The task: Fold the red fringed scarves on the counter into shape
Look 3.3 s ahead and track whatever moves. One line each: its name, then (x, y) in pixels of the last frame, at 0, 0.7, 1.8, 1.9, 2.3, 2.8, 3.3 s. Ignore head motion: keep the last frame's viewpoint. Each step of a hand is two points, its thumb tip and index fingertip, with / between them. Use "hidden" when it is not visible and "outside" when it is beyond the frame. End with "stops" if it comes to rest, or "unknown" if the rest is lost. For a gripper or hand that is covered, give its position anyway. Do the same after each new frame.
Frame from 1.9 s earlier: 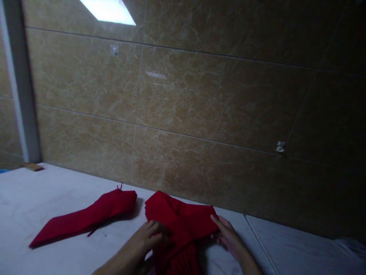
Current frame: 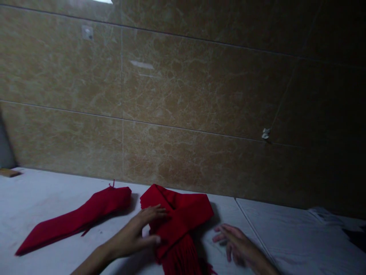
red fringed scarf: (176, 223) (175, 218) (179, 219) (181, 215) stops
left hand: (159, 239)/(166, 214) (157, 183)/(151, 193) (156, 189)/(161, 190) (156, 187)/(160, 185) (161, 196)/(165, 192) (156, 192)/(158, 187) (157, 193)/(159, 190)
right hand: (217, 227)/(214, 231) (202, 190)/(204, 198) (209, 195)/(204, 196) unknown

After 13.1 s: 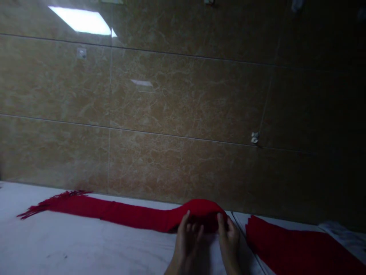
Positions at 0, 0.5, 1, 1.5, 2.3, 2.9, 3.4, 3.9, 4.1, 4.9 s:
red fringed scarf: (152, 217) (157, 212) (134, 226) (150, 224) (146, 228) stops
left hand: (193, 214)/(194, 213) (104, 192)/(108, 182) (86, 189)/(93, 180) (187, 232)/(191, 221) (185, 234)/(188, 239) (182, 227)/(185, 229) (179, 250)/(188, 234) (189, 238)/(193, 238) (187, 235)/(187, 237) (183, 227)/(186, 235)
right hand: (221, 214)/(218, 221) (225, 216)/(219, 221) (225, 214)/(225, 204) (197, 231)/(195, 219) (197, 223)/(198, 211) (190, 227)/(192, 238) (189, 227)/(190, 234) (187, 230)/(188, 236) (192, 224)/(193, 231) (196, 220)/(197, 223)

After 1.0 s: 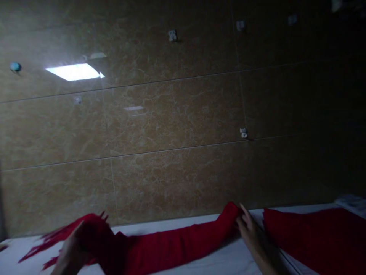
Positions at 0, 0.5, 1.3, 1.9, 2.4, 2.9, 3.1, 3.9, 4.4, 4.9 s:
red fringed scarf: (149, 249) (165, 244) (162, 249) (162, 247) stops
left hand: (96, 222)/(101, 211) (203, 243)/(205, 231) (202, 246)/(206, 250) (196, 238)/(201, 240) (198, 264)/(205, 244) (206, 248)/(211, 248) (204, 246)/(205, 249) (198, 238)/(203, 247) (196, 234)/(199, 244) (199, 244)/(206, 243)
right hand: (237, 215)/(236, 205) (214, 240)/(210, 229) (212, 231)/(211, 219) (205, 237)/(210, 248) (204, 237)/(208, 245) (202, 240)/(206, 248) (206, 233)/(209, 241) (210, 228)/(212, 232) (207, 231)/(208, 234) (209, 227)/(213, 232)

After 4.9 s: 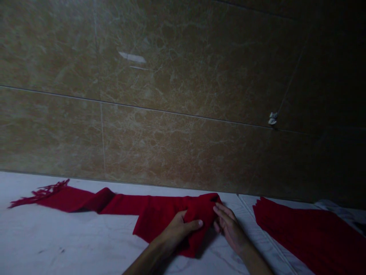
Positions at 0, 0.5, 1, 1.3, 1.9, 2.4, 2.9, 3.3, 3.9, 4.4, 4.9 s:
red fringed scarf: (156, 212) (156, 212) (156, 212) (156, 212) (158, 213) (159, 212) (159, 210) (162, 210) (165, 212) (168, 212) (165, 213)
left hand: (203, 221)/(206, 219) (199, 212)/(203, 215) (197, 208)/(200, 216) (200, 212)/(199, 218) (201, 217)/(198, 221) (193, 205)/(201, 214) (196, 206)/(204, 210) (202, 214)/(204, 211) (195, 210)/(193, 213) (193, 207)/(193, 209) (194, 209)/(189, 209)
right hand: (214, 206)/(212, 208) (212, 209)/(211, 208) (209, 215)/(205, 216) (211, 208)/(208, 210) (221, 197)/(209, 194) (234, 194)/(218, 205) (211, 208)/(204, 213) (208, 209)/(203, 211) (219, 200)/(213, 204) (216, 205)/(208, 206) unknown

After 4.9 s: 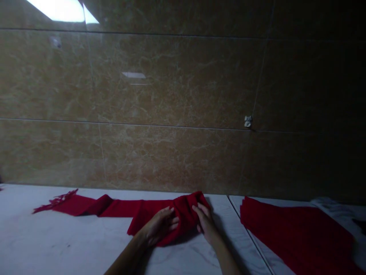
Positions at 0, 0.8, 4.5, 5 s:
red fringed scarf: (150, 212) (145, 210) hidden (111, 239)
left hand: (175, 208)/(173, 209) (168, 199)/(171, 216) unknown

